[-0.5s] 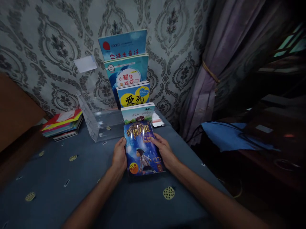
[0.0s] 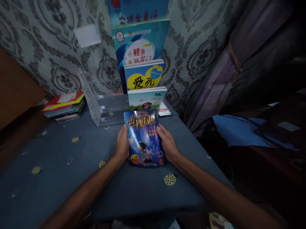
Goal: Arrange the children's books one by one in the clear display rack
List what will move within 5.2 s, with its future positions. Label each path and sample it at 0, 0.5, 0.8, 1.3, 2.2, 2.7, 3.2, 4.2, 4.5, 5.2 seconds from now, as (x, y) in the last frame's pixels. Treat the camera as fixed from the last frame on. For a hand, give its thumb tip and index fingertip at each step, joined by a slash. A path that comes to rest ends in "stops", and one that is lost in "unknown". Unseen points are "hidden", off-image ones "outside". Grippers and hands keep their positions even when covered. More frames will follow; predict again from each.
dark blue book with gold title: (144, 138) (143, 137) (142, 137) (144, 138) (148, 131) (149, 117) (146, 94) (145, 90) (145, 93) (146, 101)
left hand: (127, 122)/(131, 125) (126, 122)/(131, 123) (125, 122)/(131, 123) (128, 124)/(131, 124) (134, 125)/(138, 125) (136, 111)/(140, 112) (134, 93)/(135, 96) (131, 95)/(131, 98) (132, 98)/(131, 101) (132, 104)/(130, 105)
right hand: (154, 125)/(149, 124) (154, 125)/(149, 124) (154, 125)/(147, 123) (155, 124)/(149, 123) (161, 118)/(154, 117) (161, 104)/(155, 107) (161, 86)/(155, 85) (162, 84)/(153, 80) (160, 87)/(155, 80) (157, 95)/(154, 90)

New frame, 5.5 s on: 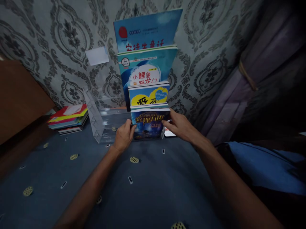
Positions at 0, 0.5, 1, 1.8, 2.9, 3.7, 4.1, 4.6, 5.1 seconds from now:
left hand: (135, 125)/(133, 128) (135, 125)/(133, 126) (135, 125)/(132, 123) (135, 125)/(132, 117) (134, 123)/(129, 111) (133, 123)/(130, 111) (132, 124)/(129, 112) (124, 120)/(128, 111) (130, 116)/(129, 104)
right hand: (161, 120)/(157, 113) (160, 120)/(160, 116) (162, 120)/(164, 115) (162, 119)/(163, 118) (155, 114)/(157, 104) (155, 114)/(159, 105) (156, 114)/(160, 105) (156, 121)/(159, 113) (153, 108)/(155, 98)

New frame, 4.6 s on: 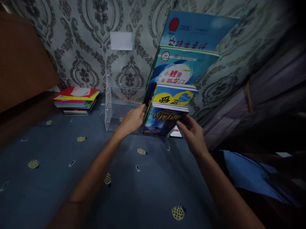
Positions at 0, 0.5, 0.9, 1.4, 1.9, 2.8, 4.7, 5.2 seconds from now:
left hand: (143, 113)/(146, 105) (151, 111)/(150, 98) (152, 112)/(154, 98) (151, 116)/(154, 98) (152, 117)/(152, 97) (152, 119)/(151, 98) (102, 114)/(101, 112) (91, 94)/(85, 90)
right hand: (177, 120)/(178, 113) (181, 107)/(181, 98) (179, 107)/(178, 98) (179, 108)/(178, 99) (183, 105)/(180, 98) (179, 105)/(177, 97) (158, 153)/(155, 147) (158, 152)/(154, 149)

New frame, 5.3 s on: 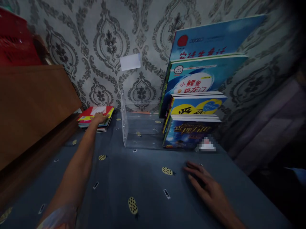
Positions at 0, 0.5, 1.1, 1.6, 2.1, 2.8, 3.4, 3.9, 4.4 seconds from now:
red booklet with pink and white panel: (96, 113) (93, 115) (92, 121) (96, 148) (97, 151) (116, 176) (170, 190) (168, 189) (172, 198)
left hand: (109, 114)/(103, 113) (102, 123)/(99, 118) (92, 132)/(96, 126) (93, 168)/(100, 159) (91, 144)/(91, 139) (108, 168)/(104, 159) (153, 190)/(144, 176) (159, 187)/(156, 174) (161, 183)/(161, 171)
right hand: (188, 174)/(181, 170) (187, 175)/(181, 172) (186, 176)/(180, 173) (185, 178)/(179, 173) (185, 178)/(179, 174) (185, 180)/(177, 174) (189, 184)/(179, 176) (163, 182)/(155, 168) (187, 194)/(182, 177)

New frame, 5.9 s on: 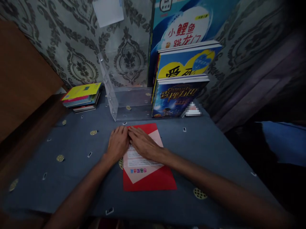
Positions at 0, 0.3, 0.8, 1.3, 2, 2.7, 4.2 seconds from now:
left hand: (126, 134)/(128, 134) (127, 134)/(128, 134) (126, 135)/(128, 134) (147, 131)/(152, 126) (150, 151)/(163, 148) (160, 189)/(173, 185) (126, 191)/(139, 184)
right hand: (130, 141)/(124, 133) (135, 140)/(130, 131) (155, 134)/(150, 126) (162, 131)/(152, 122) (156, 134)/(152, 123) (155, 139)/(151, 128) (179, 197)/(163, 185)

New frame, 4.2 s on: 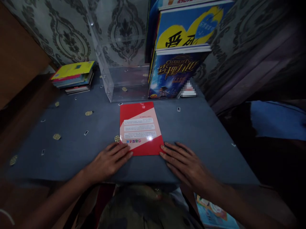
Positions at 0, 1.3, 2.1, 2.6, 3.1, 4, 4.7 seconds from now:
red booklet with pink and white panel: (140, 128) (132, 132) (135, 124) (138, 125) (136, 124) (140, 124) (143, 126)
left hand: (122, 160)/(134, 154) (136, 136)/(134, 134) (155, 129)/(152, 126) (157, 127)/(154, 126) (153, 130)/(154, 126) (133, 128)/(129, 123) (149, 148)/(150, 143)
right hand: (169, 162)/(155, 153) (143, 192)/(136, 177) (171, 106)/(161, 110) (171, 107)/(160, 112) (165, 123)/(159, 125) (152, 112)/(148, 105) (170, 144)/(157, 138)

